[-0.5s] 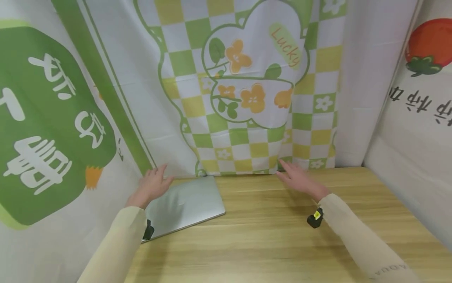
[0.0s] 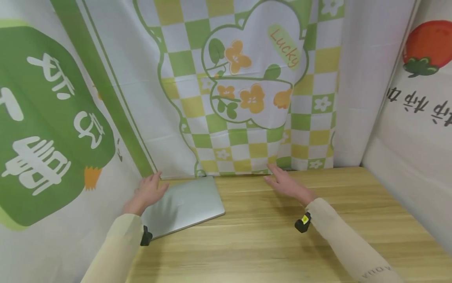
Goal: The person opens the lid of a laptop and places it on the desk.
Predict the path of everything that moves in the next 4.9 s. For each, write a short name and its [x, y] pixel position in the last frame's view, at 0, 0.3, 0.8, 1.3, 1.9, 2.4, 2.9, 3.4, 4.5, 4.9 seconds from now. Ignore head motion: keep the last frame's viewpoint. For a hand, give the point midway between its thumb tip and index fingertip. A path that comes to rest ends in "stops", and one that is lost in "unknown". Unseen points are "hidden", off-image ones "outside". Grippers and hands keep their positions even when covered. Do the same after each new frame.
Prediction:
left hand: [161, 175] [158, 179] [151, 190] [146, 199] [142, 201] [141, 203] [145, 211] [142, 209] [146, 210] [145, 214]
right hand: [259, 169] [252, 174] [239, 184] [230, 192] [219, 200] [216, 202] [216, 202] [214, 207] [219, 210] [219, 211]

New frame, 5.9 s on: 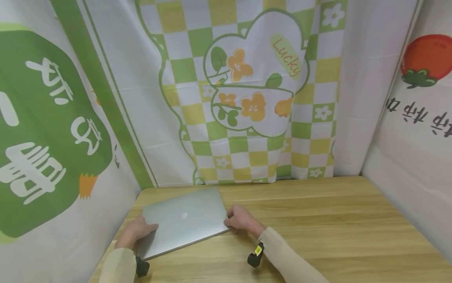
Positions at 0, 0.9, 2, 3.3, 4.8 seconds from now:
silver laptop: [184, 220] [188, 223] [198, 226] [212, 227] [230, 227]
left hand: [145, 223] [150, 224] [160, 226] [173, 226] [190, 226]
right hand: [221, 222] [228, 224] [234, 226] [248, 226] [265, 226]

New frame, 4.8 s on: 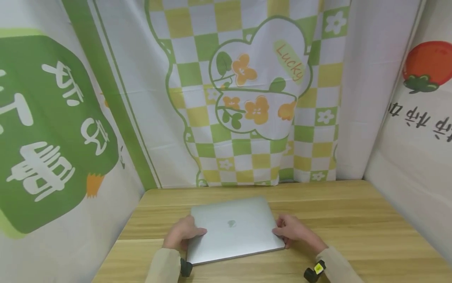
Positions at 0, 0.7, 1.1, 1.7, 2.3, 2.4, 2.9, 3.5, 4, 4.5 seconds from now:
silver laptop: [233, 228] [238, 229] [240, 229] [243, 228] [249, 228] [250, 229] [255, 228] [260, 231] [264, 232] [267, 234]
left hand: [193, 227] [197, 226] [200, 226] [203, 224] [209, 222] [210, 221] [214, 221] [218, 225] [221, 227] [224, 230]
right hand: [268, 228] [272, 229] [274, 230] [278, 231] [284, 232] [285, 233] [291, 235] [297, 237] [301, 240] [304, 242]

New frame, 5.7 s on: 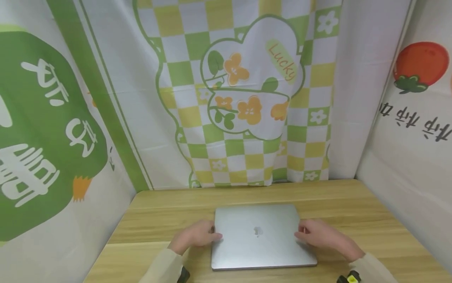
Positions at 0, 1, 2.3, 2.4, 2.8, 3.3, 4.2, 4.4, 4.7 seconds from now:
left hand: [213, 232] [211, 234] [212, 243] [211, 244] [211, 249] stops
right hand: [288, 234] [275, 243] [253, 253] [252, 253] [250, 255] [238, 269] stops

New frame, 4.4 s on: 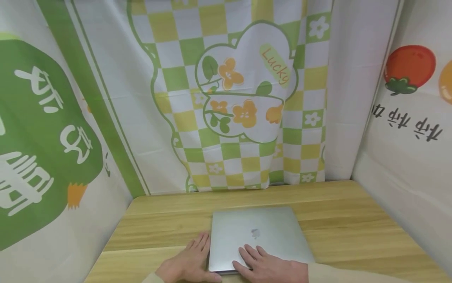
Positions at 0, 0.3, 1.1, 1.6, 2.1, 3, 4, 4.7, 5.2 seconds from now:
right hand: [235, 276] [236, 277] [239, 273] [242, 272] [246, 265] [247, 252] [247, 235] [249, 224] [251, 213]

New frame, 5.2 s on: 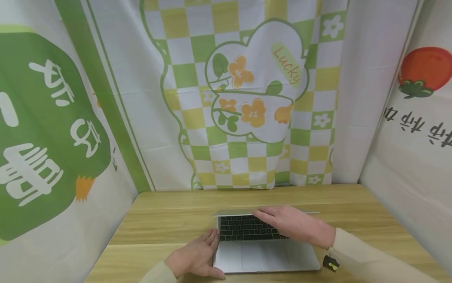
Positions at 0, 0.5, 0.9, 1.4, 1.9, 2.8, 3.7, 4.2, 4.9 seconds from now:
silver laptop: [263, 238] [263, 237] [263, 235] [262, 233] [262, 230] [262, 227] [262, 225] stops
right hand: [258, 213] [262, 206] [259, 199] [259, 195] [260, 189] [261, 180] [263, 175] [266, 174] [269, 169]

